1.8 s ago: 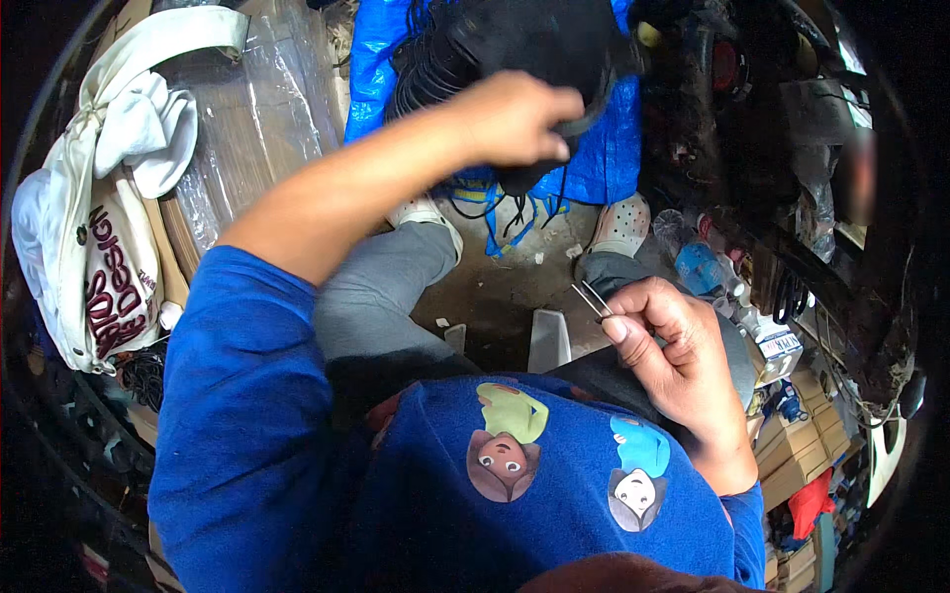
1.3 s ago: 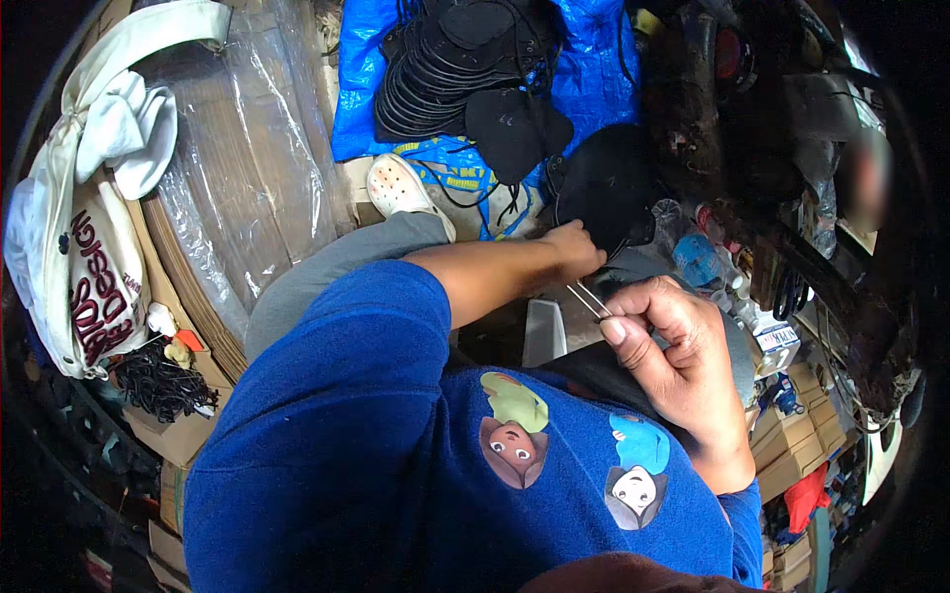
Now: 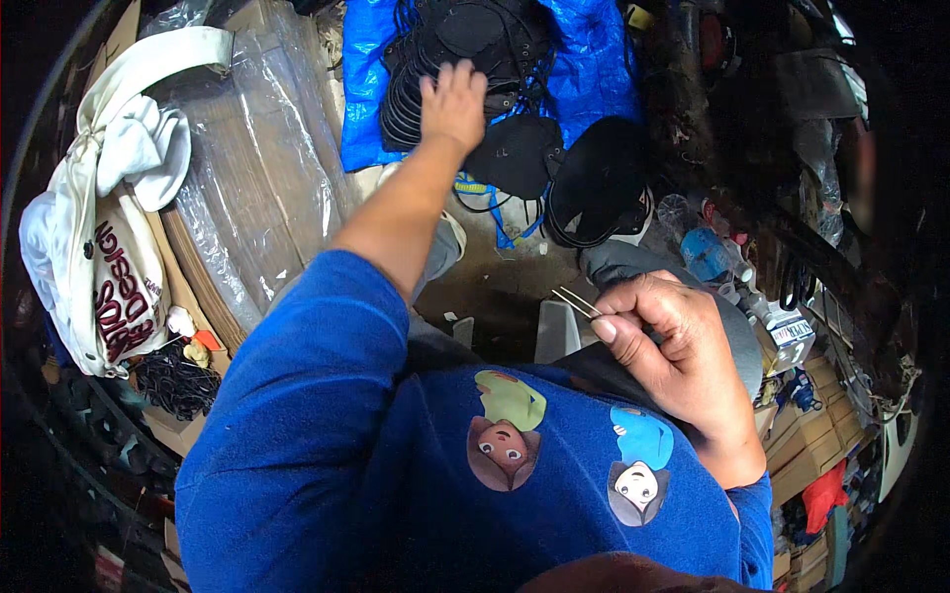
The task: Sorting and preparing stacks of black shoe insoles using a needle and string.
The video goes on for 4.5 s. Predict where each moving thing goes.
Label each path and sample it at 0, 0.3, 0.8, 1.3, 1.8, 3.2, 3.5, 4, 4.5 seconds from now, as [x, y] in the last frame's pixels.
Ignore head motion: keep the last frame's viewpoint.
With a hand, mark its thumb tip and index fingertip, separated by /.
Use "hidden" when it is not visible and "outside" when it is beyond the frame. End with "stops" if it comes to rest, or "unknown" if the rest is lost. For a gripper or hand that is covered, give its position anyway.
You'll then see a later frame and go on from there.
pair of needles with black string: [576, 302] [575, 304] [567, 304] [561, 299] [562, 297] [579, 197] [567, 273] [546, 260] [498, 157]
small stack of black insoles: [482, 37] [486, 43] [397, 13] [396, 16] [475, 39] [486, 54] stops
left hand: [474, 103]/[477, 80] [443, 78]/[449, 46] outside outside [431, 96]/[439, 61] [545, 208]/[550, 180] [563, 271]/[570, 262] [548, 255]/[547, 253] [501, 115]/[493, 133]
right hand: [602, 329]/[607, 321] [602, 332]/[607, 324] [592, 332]/[600, 324] [588, 327]/[596, 321] [591, 322]/[596, 316] [589, 219]/[583, 220] [572, 283]/[564, 276] [550, 268]/[549, 261] [531, 222]/[511, 160]

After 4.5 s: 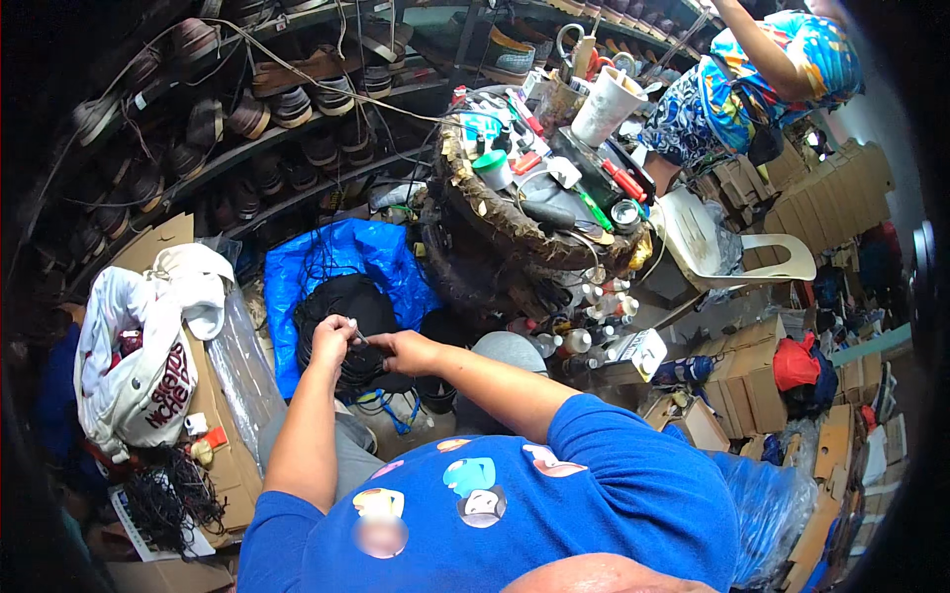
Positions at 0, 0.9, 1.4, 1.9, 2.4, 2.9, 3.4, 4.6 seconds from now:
pair of needles with black string: [359, 339] [379, 323] [382, 321] [417, 286] [404, 331] [406, 310] [408, 315] hidden
small stack of black insoles: [350, 299] [350, 299] [350, 299] [350, 299] [355, 308] [355, 308] [355, 308] [386, 294]
left hand: [355, 318]/[353, 328] [380, 307]/[377, 310] [380, 307]/[381, 312] [328, 271]/[326, 275] [358, 328]/[346, 315] [364, 337]/[351, 322] [363, 329]/[352, 319] [350, 287]/[362, 290]
right hand: [386, 368]/[367, 341] [380, 324]/[382, 323] [384, 326]/[385, 328] [425, 297]/[426, 301] [419, 337]/[419, 338] [420, 321]/[416, 318] [423, 324]/[420, 324] [399, 290]/[410, 297]

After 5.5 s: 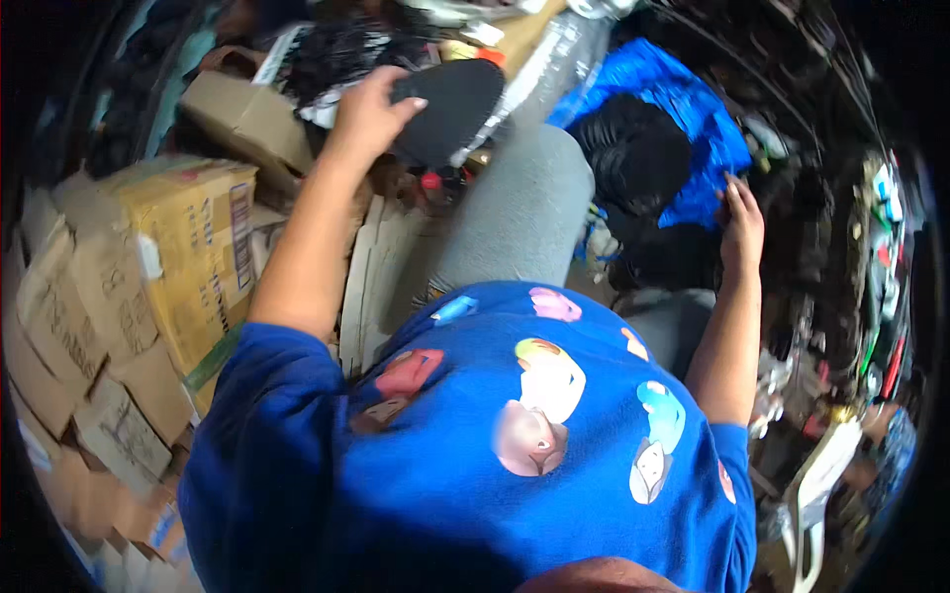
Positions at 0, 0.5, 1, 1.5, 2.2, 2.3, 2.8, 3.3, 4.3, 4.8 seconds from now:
pair of needles with black string: hidden [759, 196] [775, 199] [780, 197] [774, 197] [771, 193] [807, 302] [791, 311] [683, 261] [669, 265]
small stack of black insoles: [445, 110] [461, 99] [461, 99] [461, 99] [461, 99] [461, 99] [461, 90] [501, 81] [633, 186] [633, 186]
thick stack of black insoles: hidden [684, 158] [633, 170] [625, 209] [582, 261] stops
left hand: [422, 108]/[405, 78] [664, 128]/[659, 109] [601, 185]/[603, 184] [652, 213]/[657, 203] [578, 152]/[602, 117] [463, 77]/[459, 52] [432, 108]/[409, 102] [475, 104]/[451, 84] [686, 136]/[673, 121] [644, 258]/[646, 251]
right hand: [731, 184]/[725, 175] [763, 206]/[757, 198] [769, 207]/[761, 206] [778, 196]/[770, 202] [773, 206]/[769, 200] [767, 204]/[764, 198] [787, 321]/[800, 305] [787, 321]/[790, 310] [688, 287]/[686, 282] [676, 282]/[674, 281]

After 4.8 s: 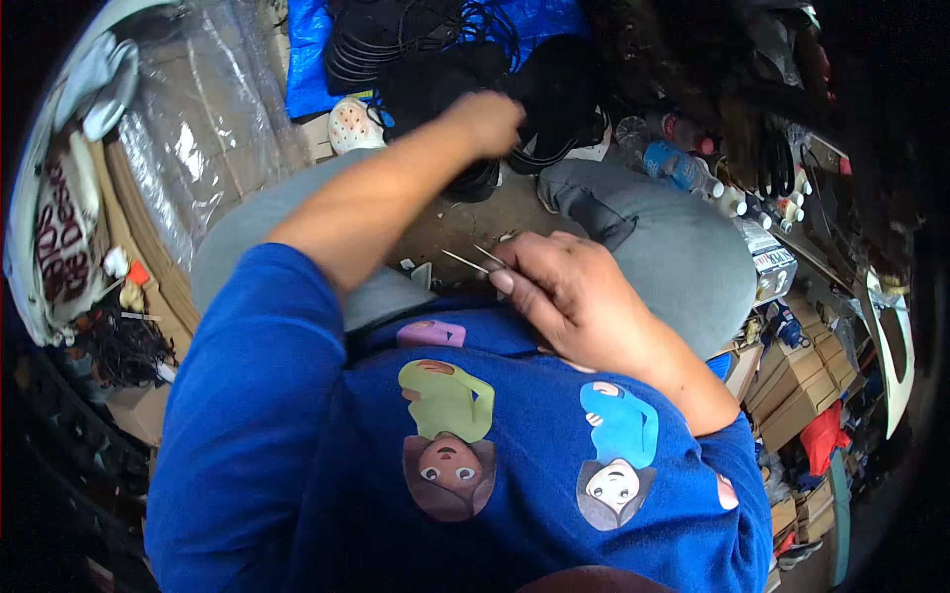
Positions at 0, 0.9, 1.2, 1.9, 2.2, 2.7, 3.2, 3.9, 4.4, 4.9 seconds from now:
pair of needles with black string: [475, 261] [466, 294] [473, 269] [499, 221] stops
stack of black insoles: [561, 101] [487, 46] [560, 122] stops
black insole piece: hidden hidden hidden [387, 3] [387, 3] [389, 9] outside outside outside outside
left hand: [509, 139]/[509, 124] [437, 17]/[459, 29] [513, 114]/[514, 88] [352, 53]/[316, 65] [354, 37]/[332, 27] [409, 37]/[376, 31] outside [402, 13]/[394, 6] [327, 13]/[333, 6] [419, 16]/outside
right hand: [501, 283]/[502, 273] [494, 318]/[490, 307] [506, 294]/[498, 284] [505, 244]/[496, 249] [501, 243]/[490, 248] stops

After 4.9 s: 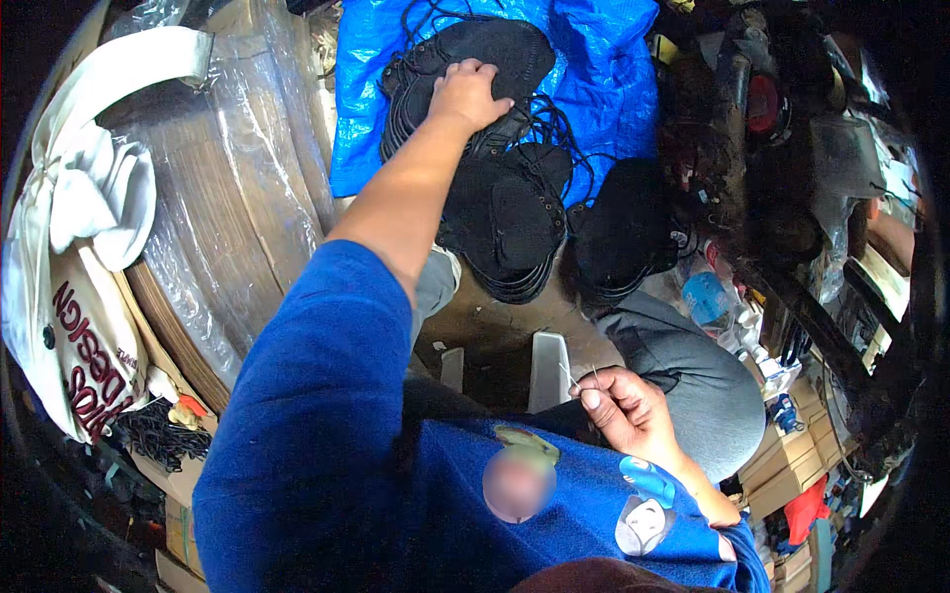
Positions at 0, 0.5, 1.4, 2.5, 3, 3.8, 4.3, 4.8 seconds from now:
pair of needles with black string: [583, 377] [578, 379] [578, 376] [573, 380] [579, 374] [572, 379] [568, 388] [568, 388]
black insole piece: [478, 56] [486, 53] [444, 40] stops
small oval black insole piece: hidden hidden hidden hidden hidden hidden [583, 119] [525, 140]
left hand: [502, 93]/[489, 68] [510, 92]/[482, 59] [430, 25]/[426, 27] [417, 39]/[409, 36] [509, 95]/[535, 83] [538, 176]/[535, 156] [490, 155]/[512, 153] [486, 162]/[490, 129]

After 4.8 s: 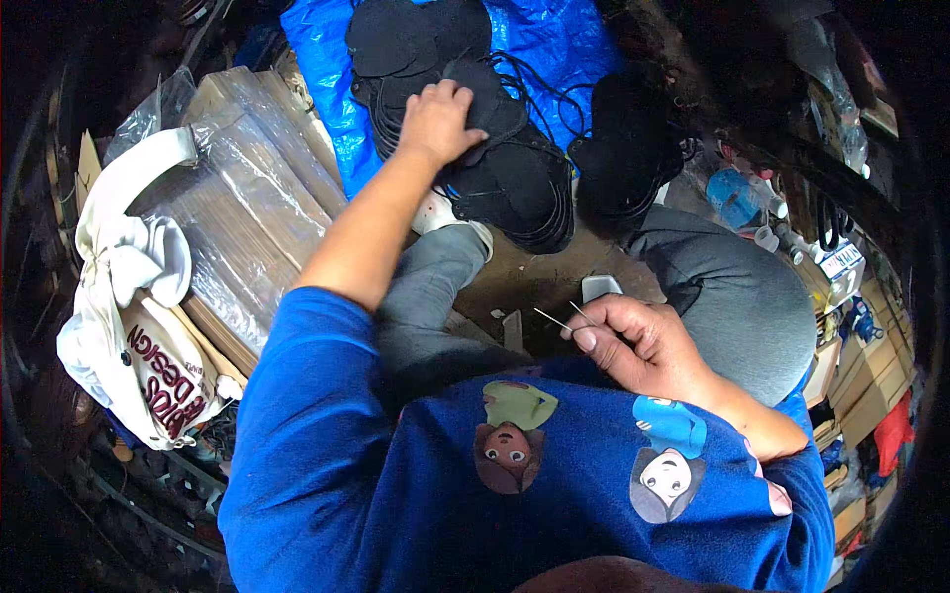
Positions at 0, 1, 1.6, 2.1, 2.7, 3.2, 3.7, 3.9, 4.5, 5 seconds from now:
small oval black insole piece: [475, 98] [463, 121] [484, 110] [470, 120] [485, 106] [481, 112] [479, 123] [479, 123] [486, 105] [474, 120]
black insole piece: hidden hidden hidden [427, 62] [601, 135] [601, 135] [601, 135] [601, 135] hidden hidden
black insole piece: hidden hidden hidden hidden hidden [417, 95] [442, 82] [451, 88] [594, 137] [594, 137]
black insole piece: hidden hidden hidden hidden hidden hidden hidden hidden [411, 96] [439, 80]
left hand: [470, 130]/[462, 100] [353, 50]/[366, 31] [460, 119]/[463, 111] [401, 87]/[407, 77] [481, 138]/[491, 114] [465, 148]/[483, 131] [406, 92]/[404, 89] [411, 93]/[408, 88] [483, 150]/[483, 105] [411, 83]/[415, 80]

